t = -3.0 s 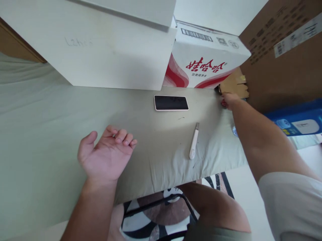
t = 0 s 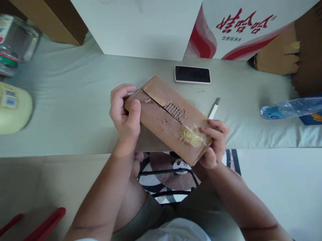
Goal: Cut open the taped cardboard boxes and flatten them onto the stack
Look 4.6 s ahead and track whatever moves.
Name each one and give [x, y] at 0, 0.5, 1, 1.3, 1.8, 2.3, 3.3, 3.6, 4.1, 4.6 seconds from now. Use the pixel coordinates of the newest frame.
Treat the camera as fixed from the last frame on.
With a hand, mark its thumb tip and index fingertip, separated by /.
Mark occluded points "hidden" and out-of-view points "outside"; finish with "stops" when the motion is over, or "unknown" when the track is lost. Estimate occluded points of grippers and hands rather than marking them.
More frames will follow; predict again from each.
small cardboard box with yellowish tape: [169, 120] [170, 118] [171, 117] [158, 105] [169, 98] [183, 96] [168, 127] [170, 129] [175, 132] [177, 137]
white utility knife: [214, 110] [214, 110] [214, 110] [214, 110] [214, 110] [214, 110] [214, 110] [212, 116] [224, 123] [202, 138]
left hand: [137, 101]/[136, 91] [142, 94]/[140, 96] [132, 104]/[142, 95] [107, 95]/[116, 85] [118, 94]/[125, 88] [156, 106]/[155, 125] [146, 111]/[140, 93] [149, 110]/[144, 96] [152, 111]/[149, 98] [155, 113]/[155, 103]
right hand: [207, 150]/[199, 130] [208, 150]/[198, 129] [204, 143]/[208, 114] [200, 134]/[203, 111] [214, 130]/[211, 106] [212, 136]/[208, 110] [213, 133]/[199, 123] [204, 122]/[209, 111] [218, 134]/[219, 117] [194, 144]/[192, 126]

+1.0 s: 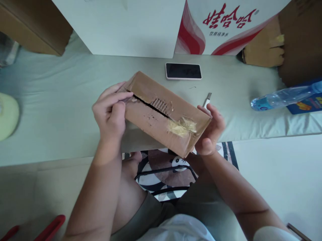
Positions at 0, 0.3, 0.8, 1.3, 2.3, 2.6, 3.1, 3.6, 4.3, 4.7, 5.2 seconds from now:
small cardboard box with yellowish tape: [164, 114] [149, 103] [160, 96] [174, 92] [160, 124] [163, 126] [168, 129] [169, 133] stops
white utility knife: [207, 102] [207, 102] [207, 102] [207, 102] [207, 102] [205, 111] [213, 116] [189, 130] [183, 132] [184, 134] [182, 132]
left hand: [122, 103]/[132, 93] [96, 95]/[105, 85] [107, 93]/[114, 87] [147, 104]/[149, 124] [136, 109]/[130, 91] [139, 108]/[133, 95] [143, 109]/[140, 97] [145, 110]/[145, 100] [145, 112]/[144, 102] stops
right hand: [196, 138]/[199, 109] [193, 129]/[194, 106] [206, 124]/[201, 101] [204, 130]/[199, 105] [204, 127]/[191, 118] [197, 118]/[202, 107] [209, 127]/[209, 110] [182, 137]/[178, 120] [178, 138]/[169, 125] [180, 141]/[170, 128] [177, 140]/[168, 129]

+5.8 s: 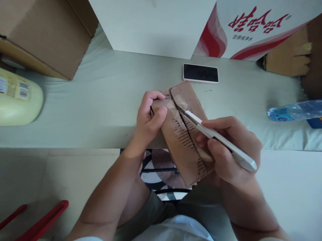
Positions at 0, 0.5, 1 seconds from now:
white utility knife: [216, 137] [221, 140] [227, 142]
left hand: [167, 111]/[165, 101] [167, 112]/[163, 98] [166, 113]/[158, 92]
right hand: [205, 139]/[198, 128] [209, 141]/[203, 133] [217, 144]/[210, 138]

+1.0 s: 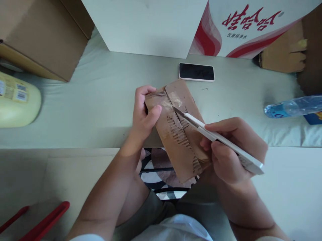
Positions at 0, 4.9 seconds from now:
small cardboard box with yellowish tape: [179, 130] [176, 139]
white utility knife: [217, 138] [214, 101]
left hand: [160, 112]/[153, 91] [157, 118]/[153, 111]
right hand: [210, 141]/[202, 135] [218, 118]/[206, 113]

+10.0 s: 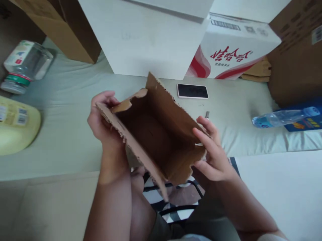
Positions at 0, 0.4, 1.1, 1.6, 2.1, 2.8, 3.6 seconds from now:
small cardboard box with torn seam: [153, 137] [182, 137] [171, 98] [171, 129] [174, 138] [203, 152] [202, 152]
white utility knife: [207, 116] [207, 116] [207, 116] [207, 116] [206, 127] [249, 145] [237, 147]
left hand: [89, 95]/[116, 99] [150, 111]/[144, 105] [139, 105]/[145, 116] [147, 109]/[142, 100] [156, 117]/[147, 101] [186, 127]/[176, 112] [185, 127]/[176, 112]
right hand: [188, 158]/[191, 131] [211, 153]/[227, 130] [209, 149]/[200, 119] [196, 153]/[186, 138] [204, 131]/[201, 121] [224, 134]/[217, 133] [217, 141]/[205, 136]

